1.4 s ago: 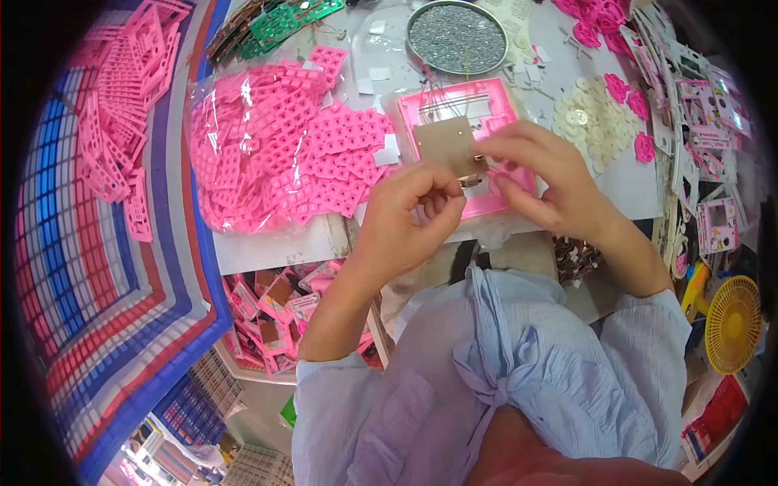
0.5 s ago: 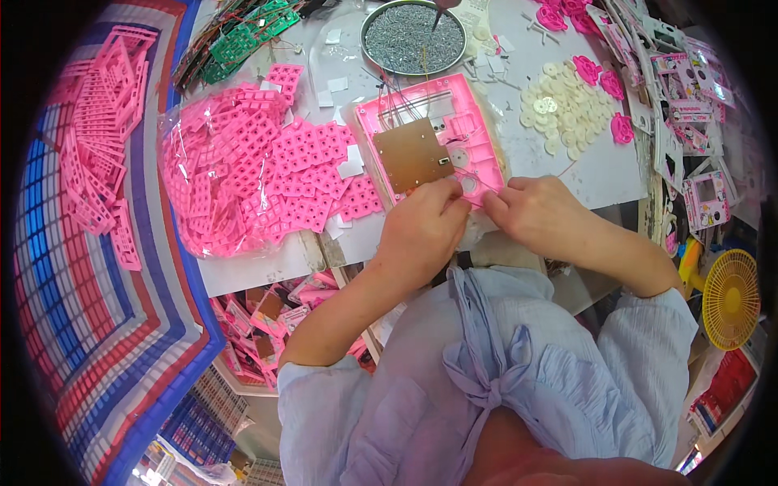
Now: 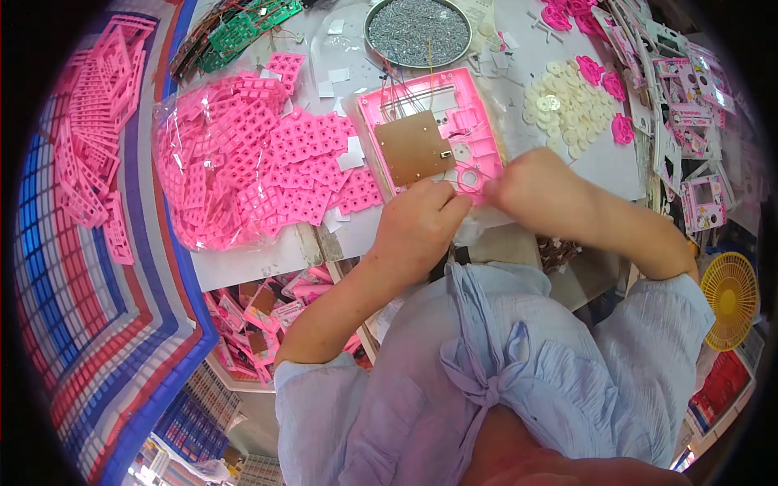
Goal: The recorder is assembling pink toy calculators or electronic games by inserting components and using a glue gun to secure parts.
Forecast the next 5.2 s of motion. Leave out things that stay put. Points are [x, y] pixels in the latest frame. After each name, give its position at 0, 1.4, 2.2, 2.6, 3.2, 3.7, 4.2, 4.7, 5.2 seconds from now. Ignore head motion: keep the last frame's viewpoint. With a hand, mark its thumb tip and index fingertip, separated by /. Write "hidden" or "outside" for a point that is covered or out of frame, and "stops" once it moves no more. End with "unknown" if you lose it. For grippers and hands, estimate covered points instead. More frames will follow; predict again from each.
pink toy casing with brown circuit board: [430, 137] [438, 152] [436, 153] [436, 150] [430, 157] [431, 155] [432, 153] stops
left hand: [458, 215]/[467, 200] [386, 102]/[383, 88] [389, 82]/[383, 74] [411, 94]/[407, 89] [432, 118]/[431, 112] [431, 125]/[429, 118] [423, 107]/[415, 102] stops
right hand: [498, 205]/[503, 203] [416, 99]/[424, 93] [438, 102]/[439, 94] [452, 142]/[454, 135] [456, 147]/[458, 136] [458, 138]/[465, 133] [457, 126]/[459, 116] [459, 135]/[452, 124] [468, 136]/[454, 127]

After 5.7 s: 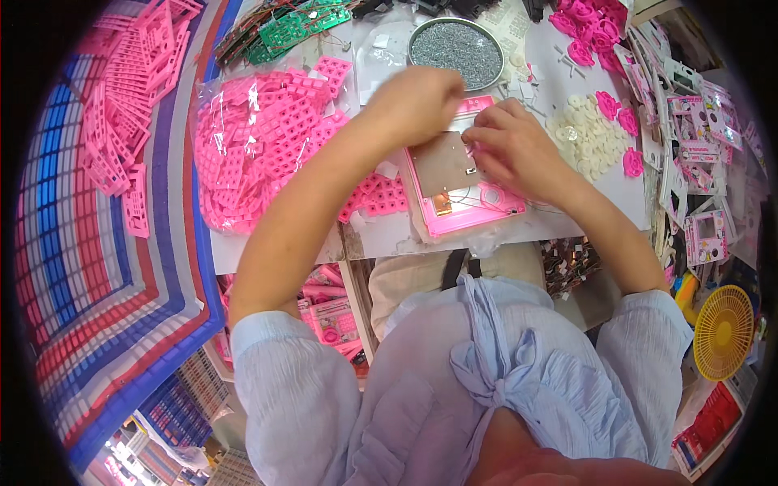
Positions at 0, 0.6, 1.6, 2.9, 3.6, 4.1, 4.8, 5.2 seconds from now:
black plastic compartment: hidden hidden hidden [464, 150] [452, 156] [452, 161] stops
left hand: [457, 101]/[450, 94] [424, 106]/[416, 105] [438, 137]/[436, 130] [414, 134]/[417, 127] [422, 143]/[420, 138] [422, 154]/[424, 146] [421, 151]/[425, 144] [418, 156]/[417, 150]
right hand: [483, 153]/[469, 138] [484, 120]/[477, 106] [464, 128]/[446, 108] [497, 163]/[485, 132] [470, 174]/[457, 135] [469, 176]/[448, 145] stops

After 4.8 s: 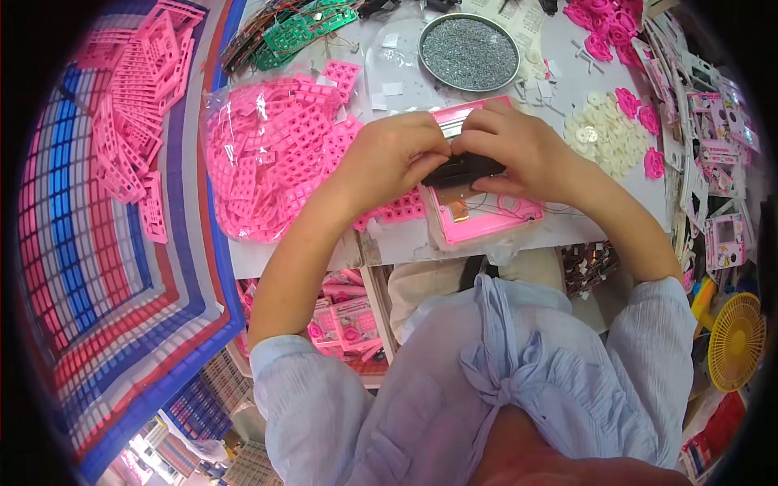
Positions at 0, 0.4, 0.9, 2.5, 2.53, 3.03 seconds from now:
right hand: [485, 184]/[461, 151] [484, 182]/[461, 148] [483, 183]/[458, 146] [480, 189]/[469, 165] [479, 191]/[470, 165] [488, 181]/[470, 151]

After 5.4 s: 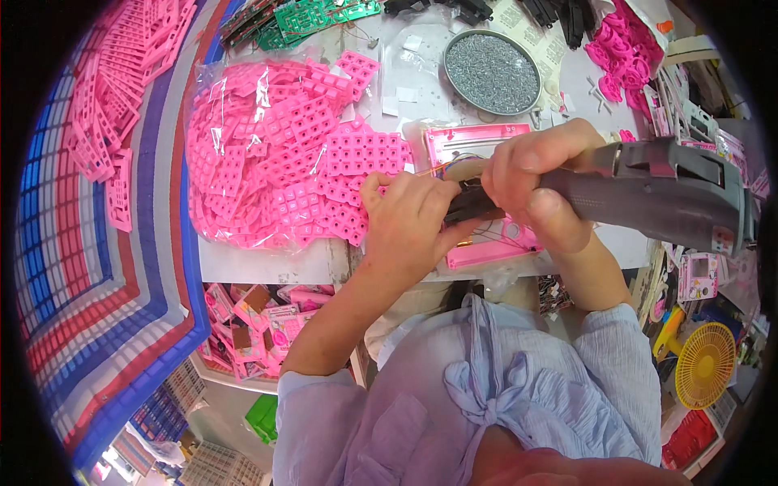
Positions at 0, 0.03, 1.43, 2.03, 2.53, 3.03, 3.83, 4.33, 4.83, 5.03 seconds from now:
black plastic compartment: [472, 203] [471, 202] [469, 201] [469, 201] [482, 190] [472, 199] [473, 198] [465, 204] [482, 191] [487, 175]
gray electric screwdriver: [638, 194] [638, 194] [649, 214] [657, 216] [683, 224] [655, 221] [650, 259] [645, 214] [647, 43] [647, 43]
left hand: [473, 224]/[458, 189] [472, 223]/[458, 188] [465, 222]/[452, 186] [469, 220]/[458, 186] [471, 199]/[471, 184] [468, 226]/[452, 187] [474, 225]/[459, 193] [473, 222]/[459, 193] [466, 223]/[458, 186] [479, 211]/[443, 153]
right hand: [536, 204]/[530, 150] [539, 203]/[532, 149] [523, 209]/[529, 159] [535, 220]/[549, 167] [586, 240]/[593, 167] [530, 217]/[545, 164] [513, 247]/[528, 209] [476, 223]/[495, 190] [506, 197]/[497, 109] [511, 195]/[497, 158]

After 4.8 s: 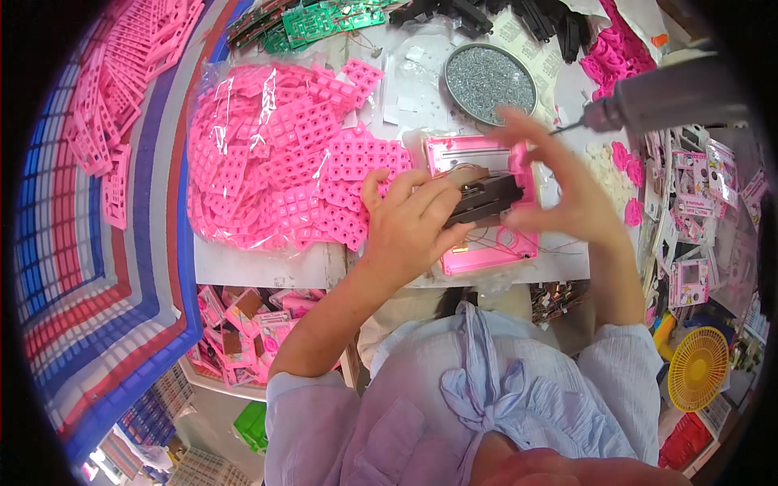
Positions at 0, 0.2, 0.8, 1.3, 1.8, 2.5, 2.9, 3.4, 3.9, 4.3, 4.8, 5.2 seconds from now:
pink toy casing with brown circuit board: [483, 204] [490, 205] [497, 210] [503, 208] [503, 208] [503, 208] [503, 208] [495, 203] [489, 215] [360, 335] [301, 328] [282, 325]
black plastic compartment: [484, 198] [490, 182] [487, 152] [485, 154] [491, 151] [491, 151] [491, 151] [498, 150] [489, 156] [319, 296] [283, 300] [271, 302]
gray electric screwdriver: [669, 100] [669, 100] [669, 100] [669, 100] [639, 62] [702, 140] [700, 203] [661, 132] [561, 94] outside stops
round pink plastic button piece: [607, 103] [607, 103] [607, 103] [607, 103] [607, 103] [607, 103] [607, 103] [607, 103] [607, 103] [608, 106] [588, 143] [605, 136]
left hand: [466, 231]/[459, 193] [479, 219]/[447, 160] [470, 209]/[457, 153] [471, 77]/[461, 78] [487, 80]/[470, 80] [512, 210]/[512, 207] [515, 203]/[513, 200] [496, 165]/[491, 151] [488, 162]/[490, 137] [321, 320]/[307, 283] [434, 283]/[437, 269] [477, 302]/[473, 294]
right hand: [507, 204]/[502, 119] [510, 204]/[498, 167] [507, 169]/[501, 143] [508, 165]/[497, 143] [675, 87]/[670, 57] [660, 186]/[630, 115] [636, 211]/[637, 155] [592, 116]/[597, 95] [506, 116]/[518, 97] [616, 88]/[618, 82] [603, 136]/[605, 131] [615, 128]/[615, 121]

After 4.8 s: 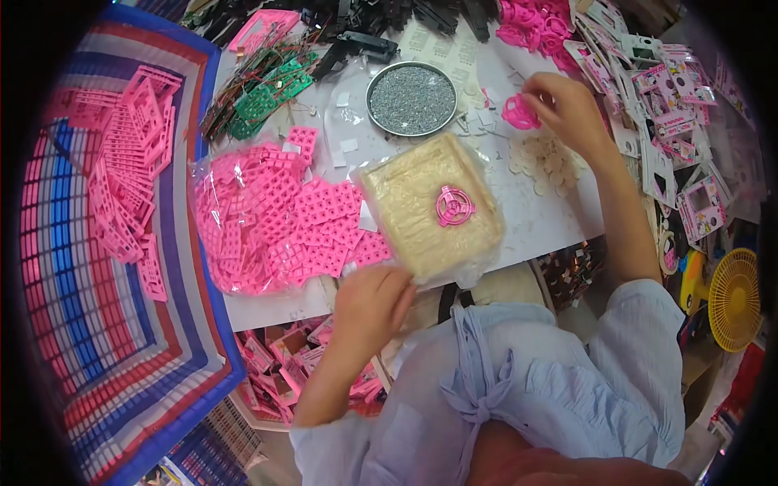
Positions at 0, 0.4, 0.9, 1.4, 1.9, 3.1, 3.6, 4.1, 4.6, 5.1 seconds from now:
pink toy casing with brown circuit board: [325, 354] [319, 358] [314, 361] [308, 376] [462, 230] [533, 277] [616, 166] [480, 195] [436, 201] [427, 211]
black plastic compartment: [305, 334] [305, 340] [305, 344] [291, 364] [457, 171] [530, 253] [608, 102] [461, 148] [411, 160] [410, 168]
round pink plastic button piece: [521, 112] [556, 94] hidden hidden hidden hidden hidden hidden hidden hidden
left hand: [408, 290]/[405, 278] [448, 297]/[440, 291] [315, 374]/[312, 381] [309, 396]/[314, 394] [424, 335]/[411, 320] [464, 340]/[460, 311] [288, 373]/[281, 375] [285, 371]/[276, 367] [287, 381]/[288, 378] [393, 343]/[397, 320]
right hand: [529, 98]/[531, 92] [562, 81]/[560, 75] unknown

